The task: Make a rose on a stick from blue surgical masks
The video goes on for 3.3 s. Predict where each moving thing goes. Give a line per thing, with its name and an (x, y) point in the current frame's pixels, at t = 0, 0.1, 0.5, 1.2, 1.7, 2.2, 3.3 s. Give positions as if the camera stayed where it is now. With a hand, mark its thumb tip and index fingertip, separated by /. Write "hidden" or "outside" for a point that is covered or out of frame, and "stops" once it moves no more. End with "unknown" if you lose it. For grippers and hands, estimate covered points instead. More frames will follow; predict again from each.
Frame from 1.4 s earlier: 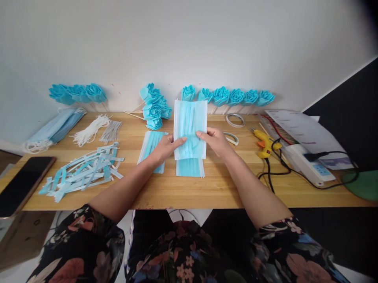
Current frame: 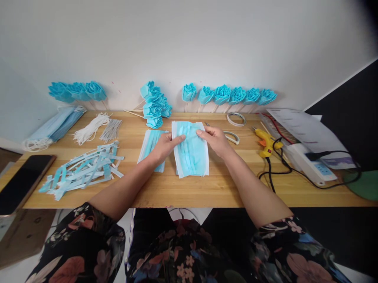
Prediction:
blue surgical mask without ear loops: (191, 148) (191, 148) (192, 149) (194, 149) (190, 147) (193, 139) (195, 125)
left hand: (188, 136)/(187, 140) (188, 136)/(187, 141) (188, 135)/(187, 141) (184, 133)/(176, 141) (183, 130)/(178, 139) (189, 137)/(186, 138) (189, 136)/(185, 140)
right hand: (195, 131)/(195, 138) (196, 131)/(195, 137) (192, 136)/(192, 137) (199, 132)/(200, 136) (195, 132)/(191, 136) (193, 135)/(191, 133) (194, 133)/(193, 128)

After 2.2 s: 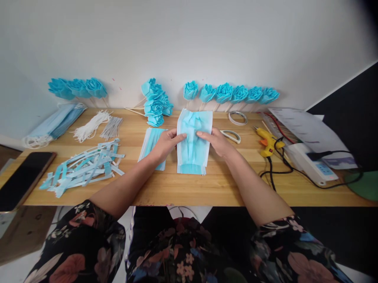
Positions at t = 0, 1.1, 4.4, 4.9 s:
blue surgical mask without ear loops: (194, 138) (197, 123) (195, 127) (194, 126)
right hand: (195, 133)/(192, 132) (195, 132)/(194, 126) (218, 111)/(220, 125) (224, 110)/(223, 126)

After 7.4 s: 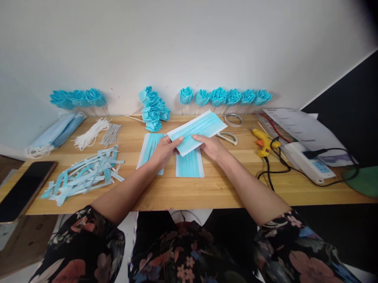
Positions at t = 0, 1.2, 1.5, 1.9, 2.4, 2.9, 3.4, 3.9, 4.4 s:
blue surgical mask without ear loops: (197, 131) (200, 127) (201, 130) (197, 129) (201, 128) (202, 126) (202, 127) (205, 124) (205, 127)
left hand: (187, 138)/(184, 141) (191, 143)/(183, 148) (191, 144)/(183, 149) (184, 136)/(178, 146) (188, 140)/(179, 149) stops
right hand: (191, 135)/(191, 125) (195, 131)/(196, 125) (208, 121)/(209, 118) (220, 114)/(218, 116) (215, 116)/(212, 115) (188, 139)/(185, 138) (189, 139)/(188, 138) (196, 131)/(197, 127) (224, 113)/(221, 113)

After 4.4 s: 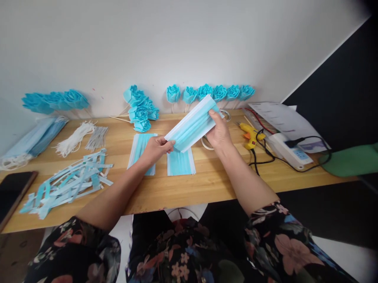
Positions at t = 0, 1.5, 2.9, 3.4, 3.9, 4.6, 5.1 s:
blue surgical mask without ear loops: (193, 124) (193, 118) (185, 130) (185, 132) (185, 123) (190, 122) (188, 125)
left hand: (178, 142)/(171, 149) (180, 141)/(170, 148) (175, 133)/(169, 146) (179, 141)/(170, 148) (178, 145)/(172, 151) (180, 147)/(172, 153) (180, 147)/(172, 151)
right hand: (210, 109)/(208, 110) (182, 132)/(184, 128) (176, 139)/(178, 139) (177, 137)/(180, 138) (185, 127)/(184, 127) (209, 108)/(204, 108) (192, 122)/(193, 121)

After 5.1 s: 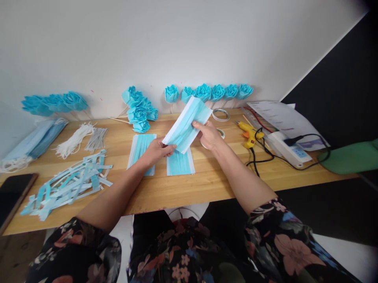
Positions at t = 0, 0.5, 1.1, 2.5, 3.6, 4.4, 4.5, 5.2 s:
blue surgical mask without ear loops: (187, 125) (188, 124) (183, 126) (175, 131) (159, 130) (172, 132) stops
left hand: (179, 147)/(171, 151) (179, 147)/(172, 154) (165, 133)/(161, 141) unknown
right hand: (191, 122)/(191, 120) (192, 120)/(193, 118) (199, 114)/(200, 115) (195, 114)/(203, 127) (180, 131)/(183, 132) (179, 132)/(183, 136) (181, 129)/(185, 134) (178, 132)/(184, 134)

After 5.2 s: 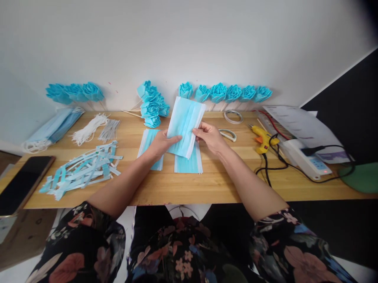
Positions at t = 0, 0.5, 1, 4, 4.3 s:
blue surgical mask without ear loops: (185, 127) (187, 136) (181, 135) hidden (140, 99)

